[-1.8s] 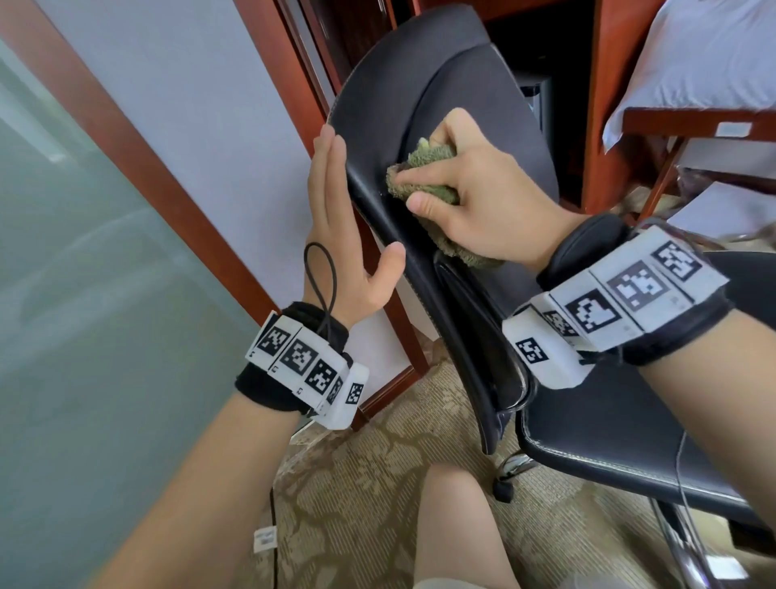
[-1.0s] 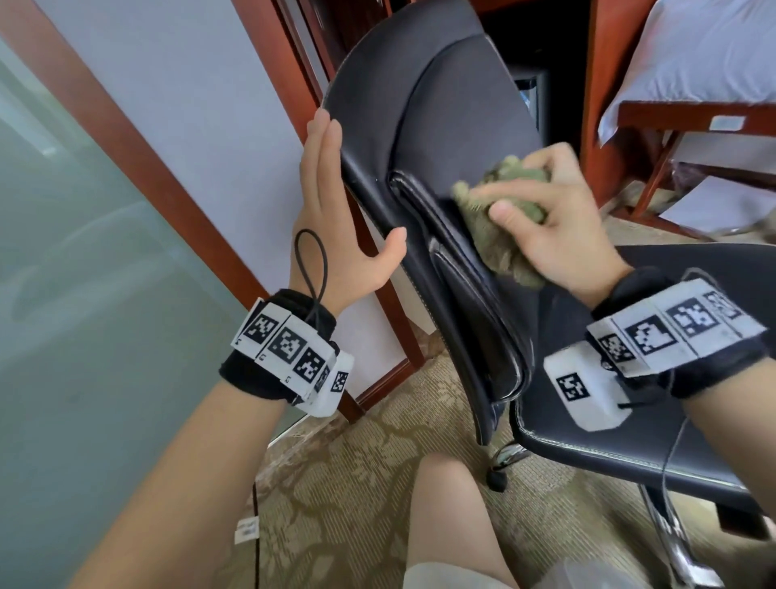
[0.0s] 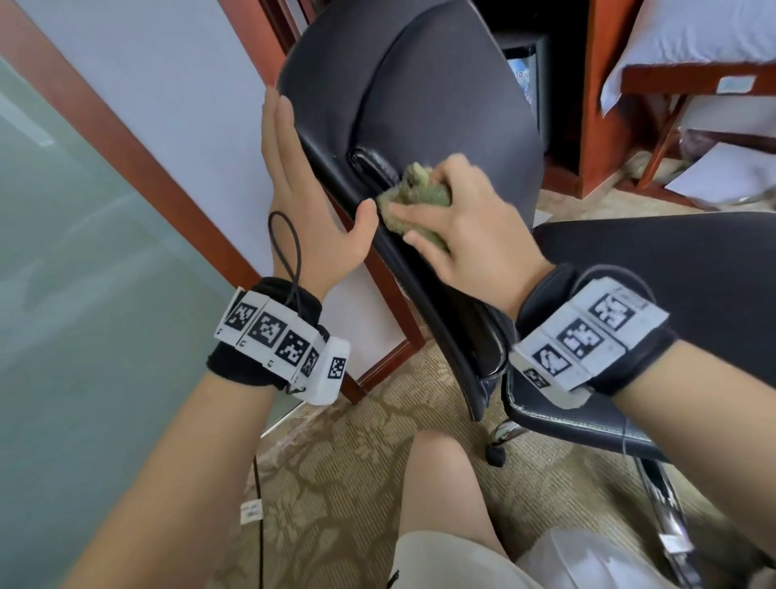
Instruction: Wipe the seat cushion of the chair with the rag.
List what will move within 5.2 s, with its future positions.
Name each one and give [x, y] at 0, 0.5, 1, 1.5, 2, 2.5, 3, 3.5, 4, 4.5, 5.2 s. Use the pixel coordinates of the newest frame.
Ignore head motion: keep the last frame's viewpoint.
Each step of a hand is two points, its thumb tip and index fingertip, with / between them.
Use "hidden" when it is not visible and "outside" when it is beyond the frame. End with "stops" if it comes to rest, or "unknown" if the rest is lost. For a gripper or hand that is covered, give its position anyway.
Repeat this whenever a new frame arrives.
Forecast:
green rag: [416, 202] [430, 183] [471, 275] [460, 240] [441, 235] [481, 260] [477, 275] [461, 250] [493, 271] [498, 307] [485, 302]
black leather swivel chair: [527, 270] [530, 282] [521, 282] [531, 282] [505, 279] [524, 277] [527, 266] [541, 265] [550, 275] [547, 279] [544, 280]
left hand: [361, 194]/[283, 113] [363, 195]/[286, 112] [353, 190]/[290, 110] [391, 206]/[308, 138] [384, 213]/[311, 154] [375, 211]/[319, 165] [381, 204]/[327, 170] [375, 205]/[324, 176] [376, 207]/[328, 177] [370, 208]/[323, 181] [370, 215]/[321, 183]
right hand: [406, 234]/[389, 209] [420, 210]/[401, 179] [461, 303]/[442, 284] [454, 209]/[454, 184] [420, 249]/[429, 207] [474, 242]/[483, 207] [464, 279]/[465, 246] [444, 263]/[449, 226] [486, 255]/[491, 228] [483, 315]/[488, 284] [470, 317]/[480, 281]

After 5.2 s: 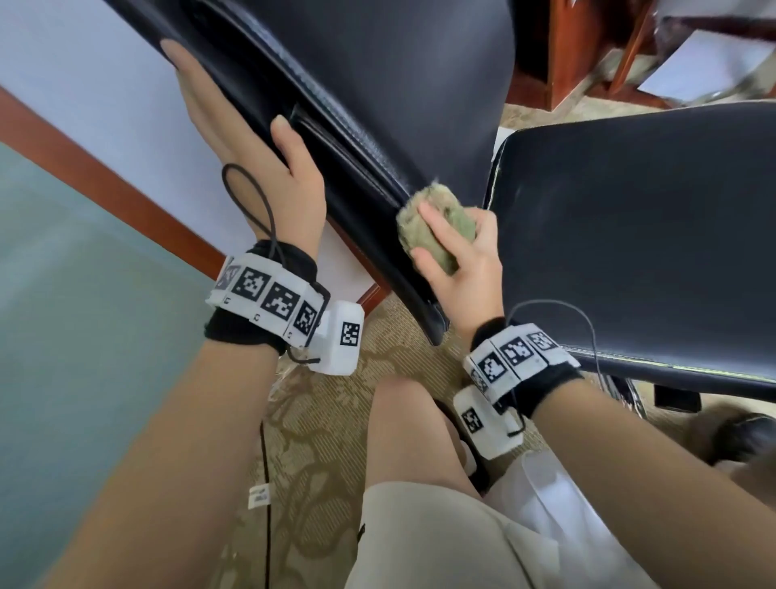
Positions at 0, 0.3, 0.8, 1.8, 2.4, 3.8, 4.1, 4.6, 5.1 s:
green rag: [434, 226] [482, 278] [448, 236] [469, 273] [451, 261] [428, 269] [461, 315] [421, 297] [421, 281]
black leather swivel chair: [500, 188] [497, 195] [489, 192] [497, 199] [489, 200] [446, 218] stops
left hand: [264, 119]/[183, 75] [270, 117]/[207, 88] [342, 179]/[268, 142] [339, 181]/[272, 150] [336, 183]/[277, 163] [338, 190]/[289, 158] [344, 188]/[287, 146] [341, 188]/[281, 145] [336, 189]/[282, 146]
right hand: [418, 246]/[426, 201] [467, 276]/[473, 241] [431, 244]/[443, 199] [454, 283]/[461, 246] [434, 269]/[462, 223] [402, 263]/[467, 229] [445, 303]/[502, 279] [427, 280]/[454, 271] [404, 260]/[463, 244]

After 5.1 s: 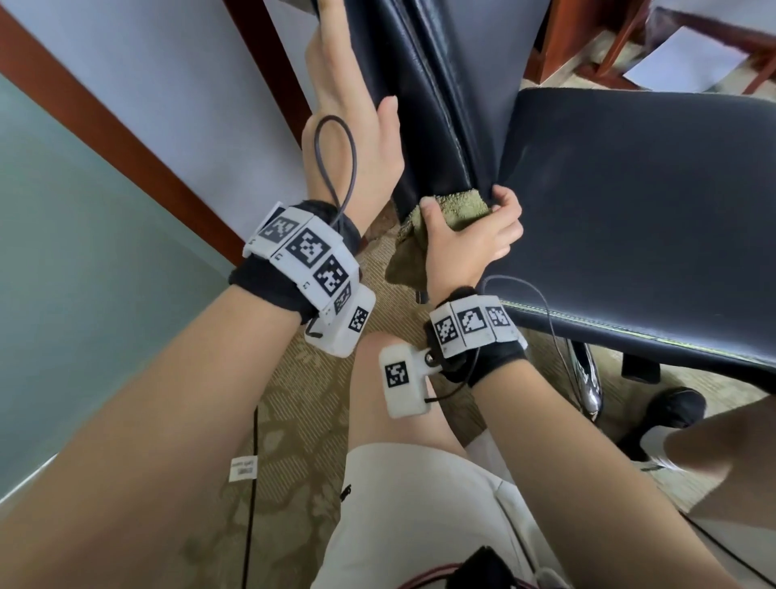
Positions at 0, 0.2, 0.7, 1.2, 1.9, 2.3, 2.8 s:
green rag: [436, 228] [436, 236] [455, 253] [448, 195] [448, 271] [448, 185] [453, 213]
black leather swivel chair: [514, 143] [513, 139] [515, 143] [517, 133] [521, 135] [531, 133] [537, 134]
left hand: [379, 87]/[318, 9] [376, 91]/[314, 10] [381, 85]/[313, 7] [378, 93]/[311, 9] [381, 101]/outside [376, 104]/[310, 2] [377, 91]/outside
right hand: [422, 201]/[488, 192] [427, 206]/[489, 198] [446, 234]/[498, 221] [411, 168]/[496, 146] [450, 240]/[505, 224] [433, 159]/[497, 113] [439, 185]/[509, 154]

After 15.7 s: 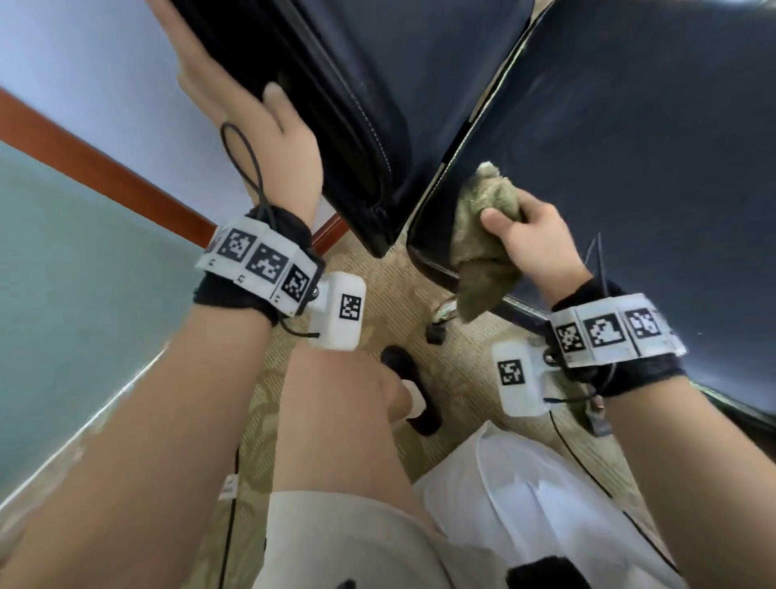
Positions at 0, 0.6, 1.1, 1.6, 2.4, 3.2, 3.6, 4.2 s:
green rag: [484, 237] [465, 282] [492, 281] [482, 259] [453, 215] [419, 166] [435, 186] [431, 174]
black leather swivel chair: [495, 103] [497, 104] [497, 104] [497, 104] [522, 94] [518, 75] [525, 73] [525, 73]
left hand: [261, 104]/[187, 85] [365, 230]/[355, 190] [477, 289]/[464, 260] [532, 279]/[473, 236] [489, 235]/[452, 197] [445, 176]/[436, 161] [458, 204]/[436, 173] [437, 193]/[430, 164]
right hand: [479, 209]/[478, 193] [451, 279]/[456, 254] [475, 275]/[470, 244] [686, 258]/[679, 232] [650, 307]/[663, 254] [556, 252]/[543, 201] [554, 251]/[542, 199] [549, 249]/[538, 198]

